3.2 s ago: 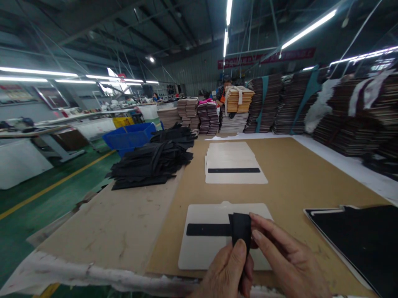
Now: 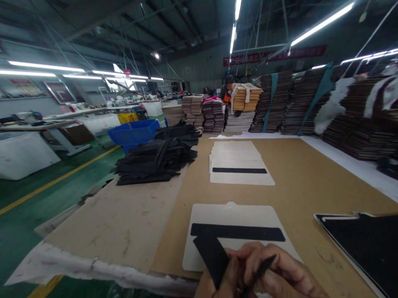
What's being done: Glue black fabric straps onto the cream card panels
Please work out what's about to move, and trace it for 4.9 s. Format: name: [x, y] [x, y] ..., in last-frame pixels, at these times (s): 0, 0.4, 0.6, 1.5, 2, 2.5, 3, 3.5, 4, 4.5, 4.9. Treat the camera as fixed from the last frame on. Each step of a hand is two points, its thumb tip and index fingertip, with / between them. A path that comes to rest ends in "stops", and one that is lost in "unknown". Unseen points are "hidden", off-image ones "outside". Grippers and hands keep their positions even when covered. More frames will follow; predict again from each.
black fabric strap: hidden [322, 218] [266, 216] [206, 213] [205, 213] [228, 207] [231, 210] [233, 206] [227, 208] stops
black fabric strap: hidden [148, 234] [165, 221] [163, 223] [163, 224] [163, 225] [162, 222] [162, 221] [160, 223] stops

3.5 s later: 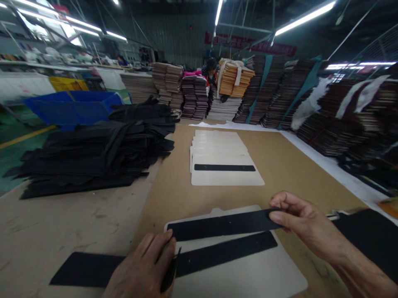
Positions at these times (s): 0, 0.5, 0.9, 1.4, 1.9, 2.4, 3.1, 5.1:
black fabric strap: [225, 224] [214, 223] [214, 222] [214, 222] [215, 222] [219, 223] [225, 241] [361, 233]
black fabric strap: [109, 272] [105, 274] [105, 273] [103, 275] [100, 277] [104, 275] [90, 293] hidden
cream card panel: [228, 257] [228, 257] [228, 257] [228, 257] [228, 257] [228, 257] [222, 269] [362, 279]
left hand: [168, 261]/[177, 243] [167, 261]/[176, 243] [165, 265]/[176, 245] [169, 259]/[176, 241] [181, 256]/[185, 233] [179, 253]/[178, 235] [169, 256]/[167, 243] unknown
right hand: [268, 212]/[270, 209] [252, 207]/[255, 206] [252, 205]/[255, 206] [252, 206]/[256, 212] [263, 232]/[240, 211] [271, 229]/[249, 210] [261, 251]/[253, 226] [377, 219]/[356, 196]

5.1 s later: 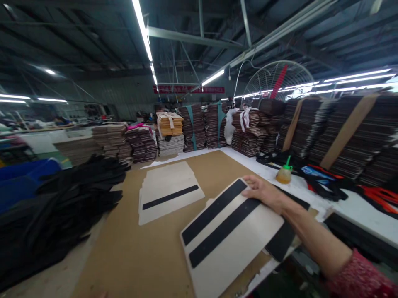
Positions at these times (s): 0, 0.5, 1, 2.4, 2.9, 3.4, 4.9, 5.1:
black fabric strap: [216, 209] [257, 203] stops
black fabric strap: hidden hidden outside outside outside [160, 288] outside outside
cream card panel: [231, 236] [273, 221] [269, 220] stops
right hand: [241, 195]/[239, 185] [279, 189]/[273, 186] [223, 194]/[218, 188] outside/[141, 283] unknown

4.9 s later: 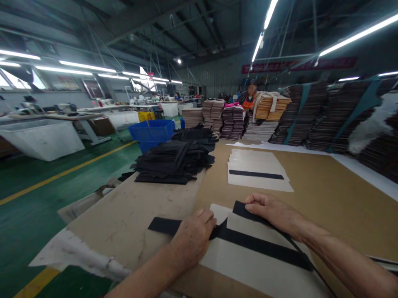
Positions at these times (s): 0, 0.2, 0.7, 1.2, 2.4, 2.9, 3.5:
black fabric strap: [280, 228] [263, 227] [225, 214] [223, 214] [251, 219] [250, 219] [244, 217]
black fabric strap: [176, 228] [174, 227] [177, 228] [177, 227] [177, 221] [177, 221] [184, 217]
left hand: [208, 232]/[218, 225] [211, 231]/[218, 225] [211, 236]/[216, 227] [211, 235]/[217, 225] [209, 229]/[216, 222] [209, 228]/[216, 222] [214, 228]/[230, 212]
right hand: [243, 207]/[247, 209] [229, 206]/[230, 208] [222, 210]/[222, 210] [222, 210]/[220, 211] [291, 228]/[293, 227] [291, 229]/[293, 228] [286, 235]/[256, 215]

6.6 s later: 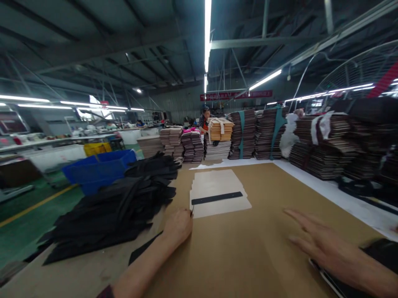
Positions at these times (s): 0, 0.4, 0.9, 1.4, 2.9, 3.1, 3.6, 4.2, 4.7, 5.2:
black fabric strap: [149, 247] [161, 242] outside outside [215, 271] [218, 266] [195, 270] [194, 271] [212, 263] [216, 266]
cream card panel: [218, 200] [220, 203] [223, 262] outside stops
left hand: [192, 215]/[189, 219] [199, 221]/[195, 220] outside/[184, 295] outside outside outside outside outside outside outside
right hand: [277, 229]/[272, 208] [240, 211]/[242, 211] outside/[264, 279] unknown

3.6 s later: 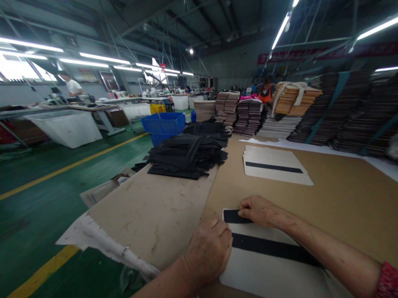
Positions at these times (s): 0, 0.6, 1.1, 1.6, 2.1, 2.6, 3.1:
black fabric strap: [249, 218] [248, 218] [268, 219] [271, 224] [267, 221] stops
left hand: [231, 240]/[234, 240] [228, 239]/[230, 238] [224, 237]/[230, 236] [224, 233]/[230, 236] [223, 233]/[230, 235] [233, 233]/[234, 215] [252, 247]/[240, 217]
right hand: [242, 214]/[245, 221] [242, 214]/[244, 221] [277, 226]/[273, 221] [312, 237]/[317, 234] [309, 231]/[308, 225] [314, 233]/[299, 227] [306, 241]/[279, 220]

